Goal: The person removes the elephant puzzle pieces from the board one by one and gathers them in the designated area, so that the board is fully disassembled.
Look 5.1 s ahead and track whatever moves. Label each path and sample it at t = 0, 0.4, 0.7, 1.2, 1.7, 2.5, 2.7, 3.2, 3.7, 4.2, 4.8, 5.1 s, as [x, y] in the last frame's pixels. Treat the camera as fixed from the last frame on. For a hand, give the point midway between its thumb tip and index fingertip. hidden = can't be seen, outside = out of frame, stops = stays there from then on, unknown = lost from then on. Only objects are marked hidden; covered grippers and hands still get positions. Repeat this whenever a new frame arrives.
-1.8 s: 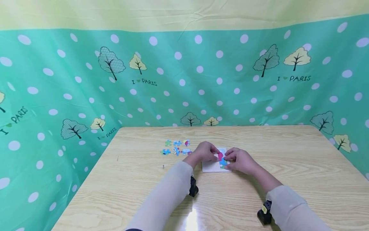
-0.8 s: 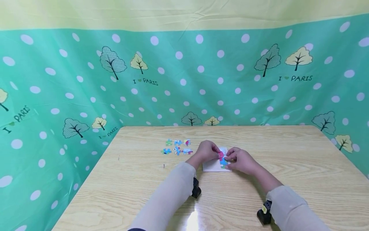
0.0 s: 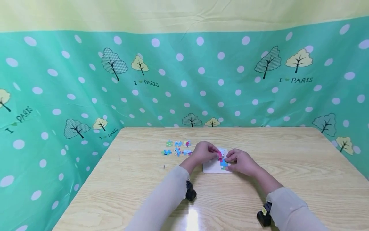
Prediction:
red and pale blue puzzle piece: [221, 153] [218, 149] [215, 147] [205, 146] [198, 151] [190, 164] [189, 164] [186, 162] [188, 162] hidden hidden hidden
left hand: [218, 155] [215, 151] [211, 149] [201, 148] [194, 154] [186, 167] [185, 167] [182, 165] [187, 163] [196, 160] [210, 160] [213, 158]

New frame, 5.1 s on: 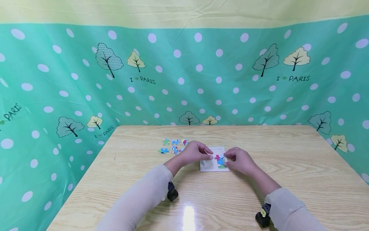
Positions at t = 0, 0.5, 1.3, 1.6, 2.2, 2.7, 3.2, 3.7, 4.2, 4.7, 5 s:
pink and blue puzzle piece: [220, 158] [220, 158] [220, 158] [220, 158] [220, 158] [220, 156] [217, 155] [212, 155] [202, 153] [190, 154] [181, 156]
left hand: [211, 157] [217, 156] [216, 160] [217, 161] [217, 161] [216, 158] [213, 156] [208, 157] [198, 155] [185, 156] [176, 157]

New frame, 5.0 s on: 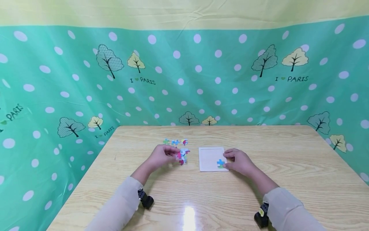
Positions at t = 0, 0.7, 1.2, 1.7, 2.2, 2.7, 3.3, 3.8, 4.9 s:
pink and blue puzzle piece: [181, 155] [171, 160] stops
left hand: [176, 157] [166, 161] [169, 161] [181, 159] [196, 159] [210, 162] [219, 166] [221, 167] [219, 164]

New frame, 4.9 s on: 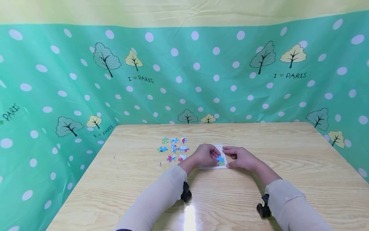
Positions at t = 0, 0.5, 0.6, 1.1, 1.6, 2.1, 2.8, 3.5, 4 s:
blue and green puzzle piece: [220, 160] [221, 160] [221, 160] [213, 158] [204, 157] [192, 151] [173, 152] [162, 156] hidden
left hand: [218, 162] [219, 160] [218, 160] [211, 158] [202, 155] [189, 149] [168, 151] [158, 155] unknown

